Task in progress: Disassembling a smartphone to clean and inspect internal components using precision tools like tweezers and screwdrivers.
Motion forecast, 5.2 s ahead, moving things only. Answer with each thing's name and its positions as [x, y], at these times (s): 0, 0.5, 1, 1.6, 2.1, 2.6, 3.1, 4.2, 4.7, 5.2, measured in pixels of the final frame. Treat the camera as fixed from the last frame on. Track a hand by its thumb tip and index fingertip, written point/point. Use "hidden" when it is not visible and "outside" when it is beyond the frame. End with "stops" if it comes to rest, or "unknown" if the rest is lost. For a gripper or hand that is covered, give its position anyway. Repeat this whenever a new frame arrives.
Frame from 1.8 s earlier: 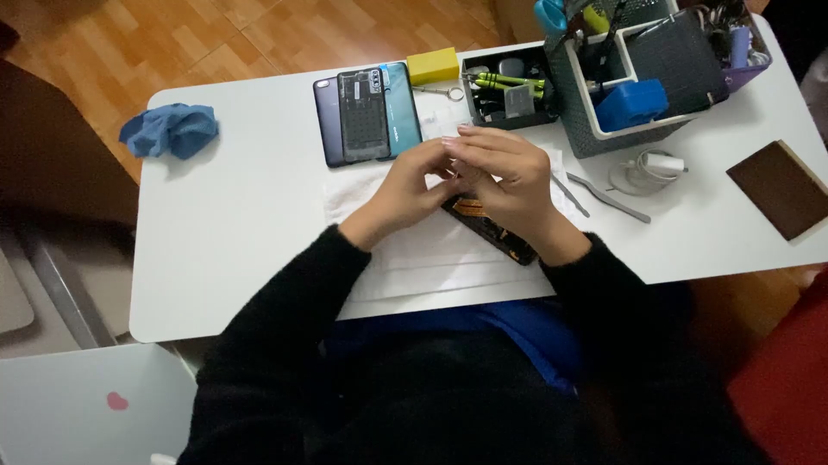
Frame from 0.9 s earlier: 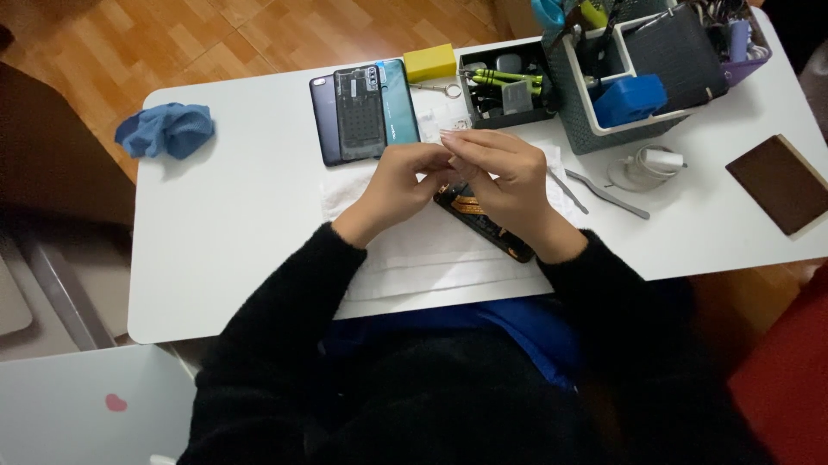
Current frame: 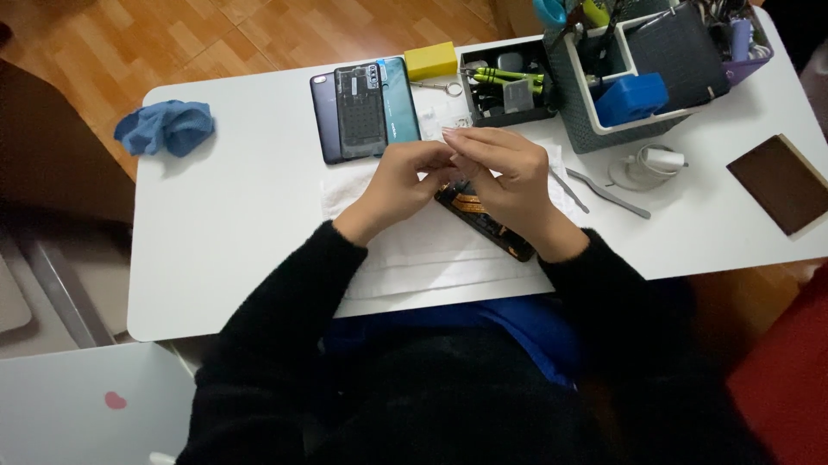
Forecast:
left hand: [458, 172]/[468, 161] [459, 172]/[467, 161] [459, 173]/[465, 170] [456, 174]/[451, 160] [463, 178]/[465, 156] [456, 177]/[454, 163] [455, 173]/[456, 153] [457, 190]/[458, 175] stops
right hand: [451, 152]/[443, 134] [451, 151]/[446, 133] [447, 154]/[440, 136] [449, 150]/[438, 133] [453, 148]/[442, 128] [453, 149]/[442, 128] [457, 146]/[448, 126] [444, 164]/[433, 150] stops

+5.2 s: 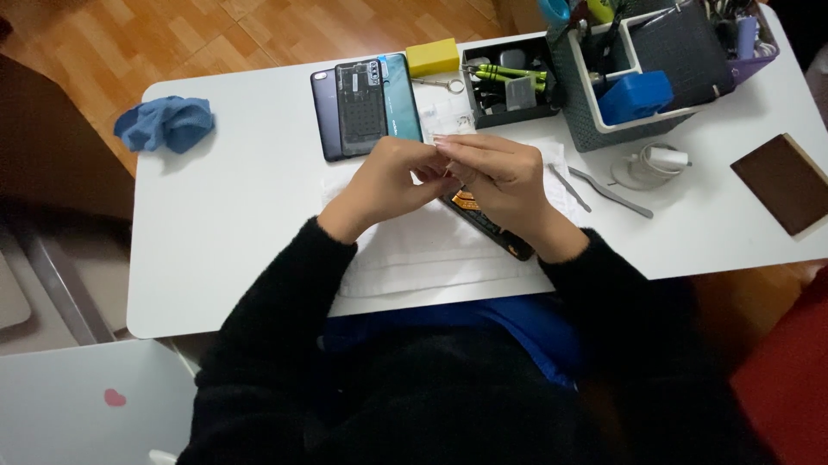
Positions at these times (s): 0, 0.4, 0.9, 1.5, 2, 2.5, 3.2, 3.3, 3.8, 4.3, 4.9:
red precision screwdriver: [448, 169] [448, 170] [442, 170] [452, 158] [453, 155] [459, 155] [478, 143] [477, 145] [481, 143] [505, 131] [509, 133]
left hand: [460, 187]/[459, 172] [458, 187]/[460, 172] [456, 177]/[443, 167] [464, 168]/[467, 163] [457, 170]/[460, 163] [457, 156]/[451, 155] [443, 176]/[445, 177] [446, 177]/[445, 176] [441, 156]/[444, 157] [464, 125]/[480, 99] [469, 142]/[468, 135]
right hand: [447, 161]/[437, 143] [445, 161]/[435, 144] [440, 165]/[430, 148] [451, 152]/[438, 128] [451, 152]/[438, 126] [465, 143]/[446, 124] [483, 127]/[472, 105] [483, 127]/[474, 101] [484, 124]/[477, 99] [514, 108]/[507, 80] [520, 105]/[513, 78]

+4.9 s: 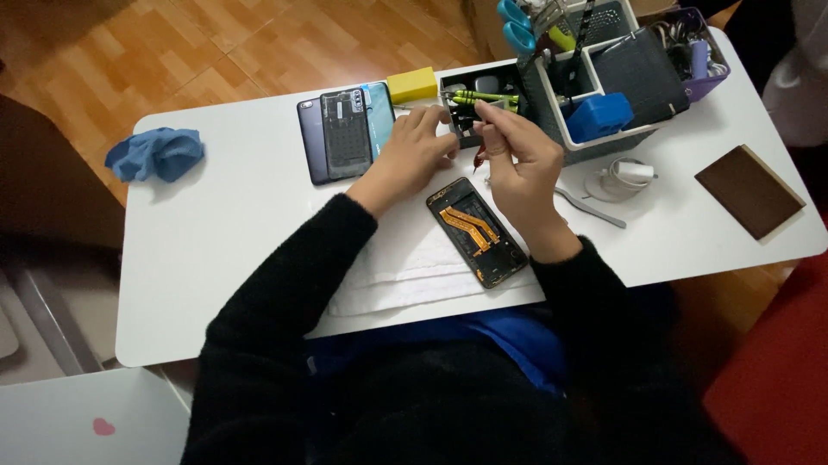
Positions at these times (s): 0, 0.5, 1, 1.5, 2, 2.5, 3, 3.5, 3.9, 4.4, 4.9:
red precision screwdriver: [481, 151] [480, 153] [478, 155] [477, 156] [476, 157] [474, 159] [471, 163] stops
left hand: [449, 161]/[447, 154] [449, 162]/[439, 153] [453, 142]/[441, 140] [442, 147]/[451, 143] [438, 182]/[441, 178] [437, 188]/[444, 183] [437, 189]/[438, 186] [441, 189]/[442, 182] [435, 187]/[439, 183] [436, 181]/[436, 178] [435, 177]/[431, 181]
right hand: [490, 126]/[481, 101] [487, 125]/[478, 104] [485, 127]/[475, 106] [486, 127]/[475, 106] [483, 126]/[473, 107] [479, 128]/[470, 110] [475, 128]/[466, 111] [476, 128]/[466, 112] [474, 130]/[464, 113] [469, 132]/[458, 115] [461, 134]/[451, 118]

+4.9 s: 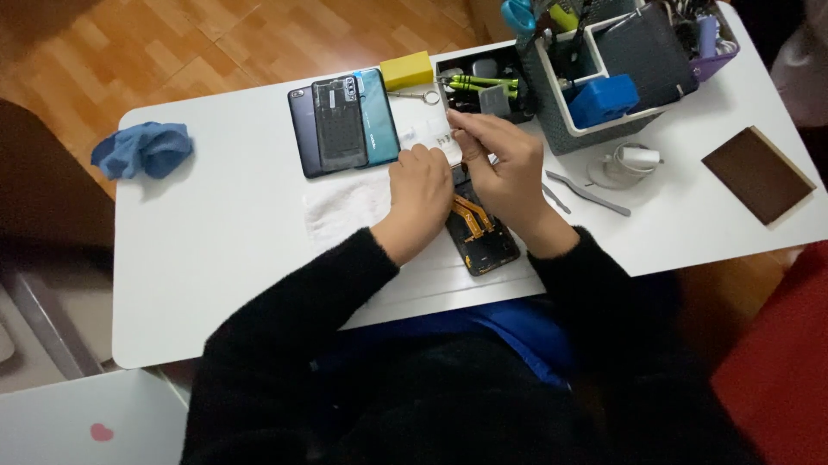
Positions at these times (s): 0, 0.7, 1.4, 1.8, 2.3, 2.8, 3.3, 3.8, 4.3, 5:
left hand: [432, 169]/[429, 174] [432, 166]/[434, 164] [431, 170]/[450, 160] [434, 168]/[447, 159] [441, 169]/[435, 168] [450, 158]/[434, 162] [429, 172]/[454, 156] [441, 169]/[450, 163] [449, 170]/[445, 168] [436, 167]/[439, 167]
right hand: [458, 126]/[448, 109] [462, 125]/[452, 107] [461, 126]/[452, 110] [462, 128]/[453, 113] [466, 124]/[458, 107] [469, 123]/[460, 107] [469, 123]/[459, 107] [471, 122]/[460, 108] stops

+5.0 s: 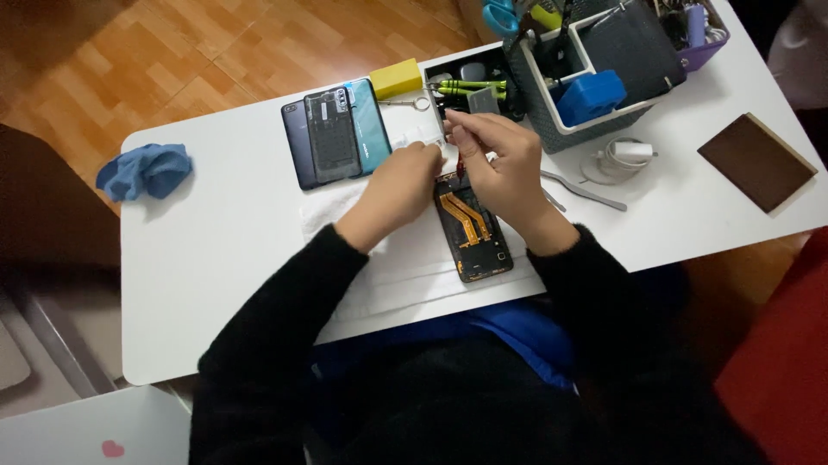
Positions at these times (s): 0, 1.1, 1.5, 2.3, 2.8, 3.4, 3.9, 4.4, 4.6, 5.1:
red precision screwdriver: [461, 161] [461, 162] [460, 164] [461, 164] [463, 165] [480, 149] [520, 148] [511, 154] [510, 156] [504, 160]
left hand: [428, 172]/[431, 172] [435, 140]/[428, 138] [439, 145]/[439, 144] [448, 190]/[448, 181] [441, 181]/[444, 176] [449, 191]/[451, 186] [490, 168]/[491, 159] [439, 181]/[449, 179] [445, 181]/[452, 180] [442, 181]/[444, 180]
right hand: [459, 124]/[446, 113] [458, 124]/[446, 112] [458, 126]/[445, 113] [461, 122]/[448, 112] [460, 122]/[447, 111] [482, 102]/[472, 90] [530, 90]/[519, 80] [517, 96]/[505, 88] [514, 99]/[503, 91] [506, 106]/[494, 96]

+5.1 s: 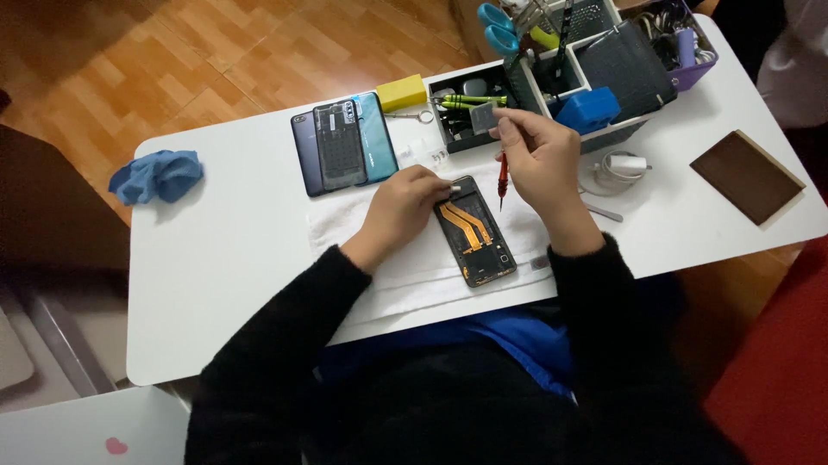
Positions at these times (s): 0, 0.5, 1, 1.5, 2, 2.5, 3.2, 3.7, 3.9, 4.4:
red precision screwdriver: [503, 169] [496, 174] [489, 158] [475, 160] [468, 166] [470, 159] [472, 160] [451, 169] [446, 162] hidden
left hand: [444, 189]/[446, 188] [451, 199]/[448, 197] [435, 192]/[436, 184] [435, 210]/[431, 187] [434, 215]/[432, 193] [435, 218]/[432, 198] [435, 216]/[430, 199] [440, 201]/[445, 163] [447, 193]/[448, 139] [447, 189]/[432, 188]
right hand: [506, 119]/[495, 109] [493, 126]/[486, 116] [472, 156]/[480, 174] [474, 144]/[467, 168] [462, 156]/[462, 170] [466, 141]/[460, 170] [469, 143]/[462, 172] [440, 175]/[458, 183] [441, 175]/[450, 177] [417, 182]/[440, 170]

